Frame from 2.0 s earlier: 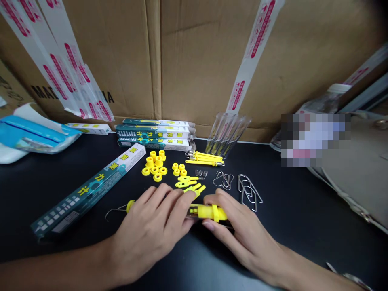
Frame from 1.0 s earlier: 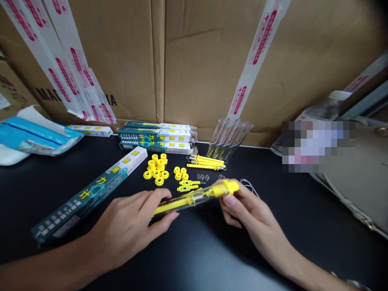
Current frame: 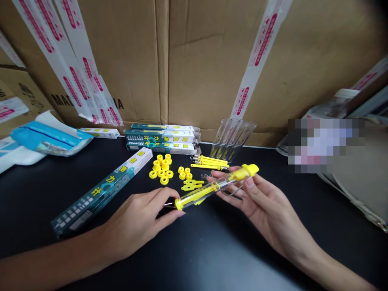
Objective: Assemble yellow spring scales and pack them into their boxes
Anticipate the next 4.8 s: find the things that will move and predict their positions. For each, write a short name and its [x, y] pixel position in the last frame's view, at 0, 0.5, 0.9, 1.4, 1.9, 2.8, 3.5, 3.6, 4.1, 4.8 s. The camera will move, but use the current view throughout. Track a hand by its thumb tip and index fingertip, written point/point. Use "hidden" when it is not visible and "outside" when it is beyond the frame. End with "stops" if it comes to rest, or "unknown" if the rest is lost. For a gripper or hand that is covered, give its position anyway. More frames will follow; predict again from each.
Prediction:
assembled yellow spring scale: [213, 188] [212, 187] [206, 183] [206, 180] [213, 177] [217, 179] [207, 183] [206, 182] [202, 184] [206, 188]
left hand: [179, 209]/[176, 205] [177, 205]/[168, 215] [162, 182]/[161, 198] [156, 177]/[154, 196] [147, 174]/[146, 192] [145, 183]/[159, 185] [160, 191]/[167, 187] [162, 191]/[166, 184] [167, 194]/[167, 182] [169, 198]/[170, 188]
right hand: [243, 175]/[230, 171] [229, 184]/[222, 169] [231, 183]/[219, 177] [235, 179]/[226, 174] [244, 174]/[234, 170] [249, 171]/[239, 169] [234, 172]/[222, 174] [234, 172]/[221, 174] [233, 182]/[220, 178] [230, 188]/[227, 172]

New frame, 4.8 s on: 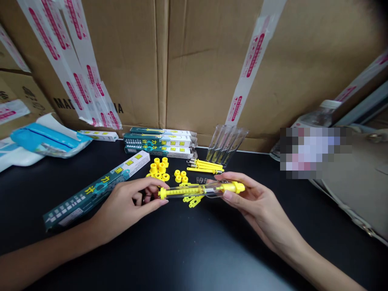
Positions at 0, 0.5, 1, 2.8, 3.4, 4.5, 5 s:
assembled yellow spring scale: [200, 191] [204, 191] [205, 195] [223, 187] [245, 182] [235, 177] [239, 180]
teal and white scale box: hidden [162, 132] [162, 132] hidden [137, 220] [130, 225] [135, 228]
left hand: [165, 200]/[166, 190] [167, 206]/[170, 196] [175, 223]/[176, 215] unknown
right hand: [223, 191]/[221, 175] [229, 185]/[221, 168] [224, 183]/[217, 167] [236, 175]/[228, 168] [249, 172]/[243, 166] [251, 169]/[245, 158] [255, 174]/[253, 166]

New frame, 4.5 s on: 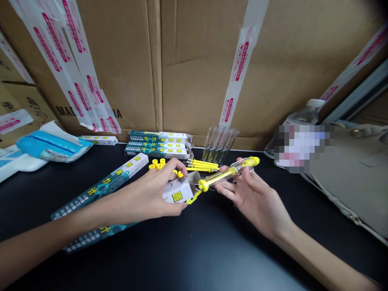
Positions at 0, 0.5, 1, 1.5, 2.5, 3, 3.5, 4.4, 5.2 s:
assembled yellow spring scale: [227, 174] [229, 176] [223, 177] [207, 187] [204, 191] [205, 205] [202, 198] hidden hidden
teal and white scale box: [130, 218] [135, 221] [134, 222] [133, 223] [136, 223] [142, 224] [142, 225] stops
left hand: [184, 205]/[186, 183] [188, 213]/[190, 187] [188, 214]/[190, 189] [189, 214]/[190, 190] [193, 218]/[192, 190] [194, 228]/[199, 190] [197, 225]/[201, 191] [194, 217]/[196, 196] [195, 218]/[193, 189]
right hand: [240, 165]/[235, 156] [242, 170]/[242, 163] [239, 174]/[236, 165] [216, 191]/[213, 177] [214, 189]/[201, 183] [202, 210]/[206, 201] [204, 202]/[204, 202] [204, 201]/[207, 182] [202, 203]/[199, 188]

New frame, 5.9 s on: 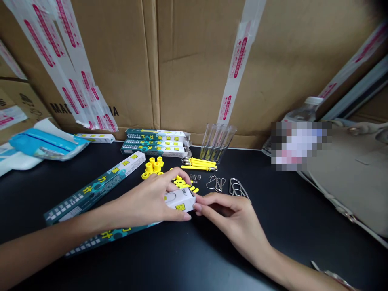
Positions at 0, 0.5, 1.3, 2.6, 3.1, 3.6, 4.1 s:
teal and white scale box: [133, 222] [134, 226] [162, 199] [178, 173] [193, 172] stops
left hand: [192, 219]/[190, 188] [192, 219]/[191, 188] [118, 136]/[169, 178] [129, 149]/[150, 163] [147, 168]/[161, 155] [150, 168]/[163, 159] [148, 168]/[161, 155]
right hand: [195, 206]/[191, 206] [190, 210]/[196, 210] [218, 176]/[217, 178] [219, 175]/[214, 162] [229, 164]/[224, 165] [229, 167]/[222, 166] [228, 167]/[221, 166]

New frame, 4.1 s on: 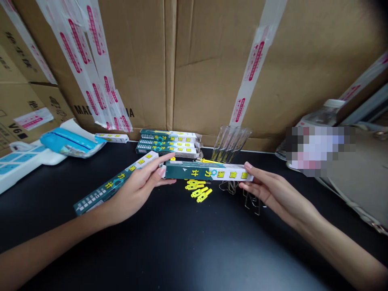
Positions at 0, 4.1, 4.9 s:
teal and white scale box: [207, 172] [128, 188] [124, 191]
left hand: [168, 166]/[178, 154] [107, 256]/[126, 189] [115, 223]/[132, 189]
right hand: [243, 169]/[236, 167] [223, 206]/[211, 183] [223, 210]/[210, 192]

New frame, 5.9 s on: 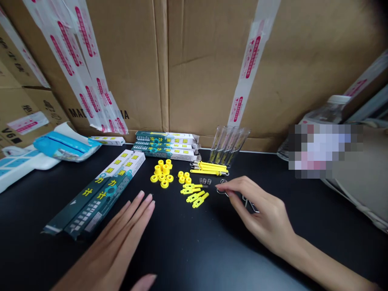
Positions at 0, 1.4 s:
right hand: [232, 192]/[218, 190] [242, 175]/[234, 170]

